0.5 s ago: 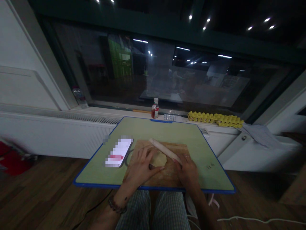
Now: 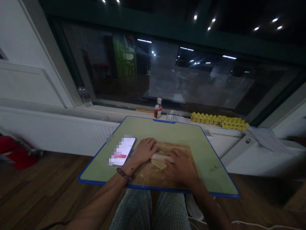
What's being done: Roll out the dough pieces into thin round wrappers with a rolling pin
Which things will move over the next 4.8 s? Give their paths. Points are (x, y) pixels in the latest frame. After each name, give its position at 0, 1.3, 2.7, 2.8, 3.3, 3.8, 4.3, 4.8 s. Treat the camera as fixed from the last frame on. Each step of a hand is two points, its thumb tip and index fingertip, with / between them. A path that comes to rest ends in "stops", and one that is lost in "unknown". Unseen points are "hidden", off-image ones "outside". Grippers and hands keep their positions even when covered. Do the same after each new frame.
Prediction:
left hand: (157, 146)/(158, 144) (157, 145)/(158, 136) (156, 153)/(162, 145) (156, 151)/(161, 143) (157, 147)/(158, 139) (157, 142)/(155, 134) (153, 144)/(151, 138) (153, 143)/(153, 136)
right hand: (167, 159)/(167, 153) (172, 151)/(168, 144) (166, 153)/(162, 144) (165, 151)/(162, 143) (163, 147)/(161, 140) (162, 144)/(158, 141) (172, 144)/(169, 140) (171, 144)/(169, 138)

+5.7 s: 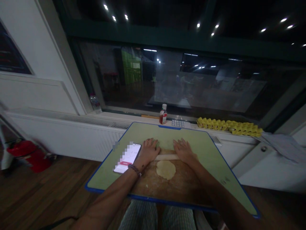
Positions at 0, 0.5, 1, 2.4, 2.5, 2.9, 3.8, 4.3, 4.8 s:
wooden rolling pin: (168, 157) (167, 156) (174, 145) (170, 149) stops
left hand: (158, 148)/(158, 142) (158, 152)/(160, 143) (166, 172)/(166, 159) (156, 160)/(158, 152) (146, 155)/(149, 149) (151, 178)/(152, 170) (154, 185)/(149, 166) (153, 198)/(150, 167) (151, 195)/(149, 166)
right hand: (177, 148)/(174, 142) (169, 160)/(166, 153) (181, 151)/(178, 147) (176, 153)/(178, 153) stops

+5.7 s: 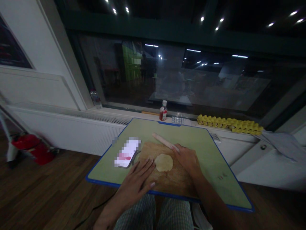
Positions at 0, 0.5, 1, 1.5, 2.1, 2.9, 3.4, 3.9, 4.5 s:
wooden rolling pin: (168, 144) (168, 144) (168, 144) (168, 144) (168, 144) (168, 148) (166, 163) (169, 158) (168, 160)
left hand: (153, 183)/(157, 165) (150, 176)/(150, 157) (154, 174)/(153, 156) (150, 155)/(147, 144) (153, 167)/(150, 150) (167, 178)/(169, 162) (160, 153)/(161, 146) (161, 146)/(162, 139) (162, 150)/(163, 142)
right hand: (174, 148)/(177, 150) (174, 148)/(176, 150) (174, 149)/(176, 150) (174, 148)/(176, 150) (174, 149)/(176, 150) (173, 152)/(175, 150) (176, 158)/(176, 156) unknown

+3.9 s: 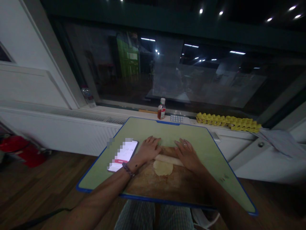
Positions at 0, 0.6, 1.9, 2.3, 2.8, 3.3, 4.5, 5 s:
wooden rolling pin: (168, 160) (167, 161) (165, 156) (166, 158) (167, 156) (168, 164) (167, 164) (169, 175)
left hand: (159, 147)/(160, 139) (160, 151)/(162, 143) (166, 145)/(163, 135) (165, 149)/(164, 141) (166, 145)/(165, 133) (168, 154)/(170, 145) (159, 151)/(158, 142) (155, 169)/(158, 157)

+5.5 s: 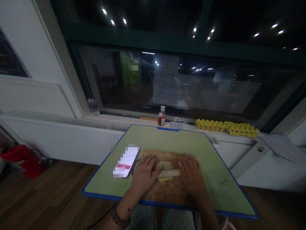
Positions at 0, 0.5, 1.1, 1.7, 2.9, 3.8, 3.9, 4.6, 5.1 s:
wooden rolling pin: (167, 173) (169, 182) (163, 171) (165, 170) (165, 177) (163, 168) (164, 168) (165, 167) (165, 174)
left hand: (160, 167)/(160, 160) (156, 187)/(159, 174) (151, 175)/(150, 170) (151, 162)/(150, 156) (152, 180)/(152, 174) (154, 171)/(153, 169) (154, 171)/(153, 169) (153, 157)/(155, 152) (152, 167)/(158, 156)
right hand: (182, 167)/(179, 160) (187, 186)/(184, 174) (177, 174)/(176, 162) (180, 172)/(176, 161) (167, 190)/(160, 177) (177, 166)/(173, 159) (178, 161)/(174, 156) (171, 152)/(172, 144) (174, 160)/(170, 152)

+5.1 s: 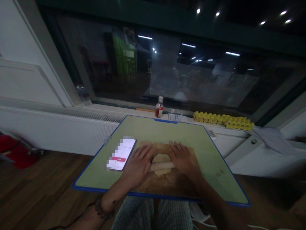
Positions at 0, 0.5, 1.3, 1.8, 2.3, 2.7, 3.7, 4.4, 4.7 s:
wooden rolling pin: (163, 166) (162, 159) (162, 160) (166, 168) (162, 159) (166, 166) (168, 159) (187, 142) (186, 142)
left hand: (149, 160)/(156, 148) (145, 151)/(150, 139) (150, 153)/(152, 142) (156, 166)/(161, 152) (153, 152)/(154, 142) (156, 165)/(162, 152) (155, 165)/(155, 150) (165, 161)/(164, 155) (162, 154)/(163, 154)
right hand: (171, 153)/(168, 145) (168, 141)/(168, 134) (167, 141)/(167, 134) (175, 157)/(169, 148) (167, 144)/(167, 138) (173, 153)/(168, 146) (181, 165)/(180, 160) (188, 157)/(188, 150) (187, 158)/(187, 150)

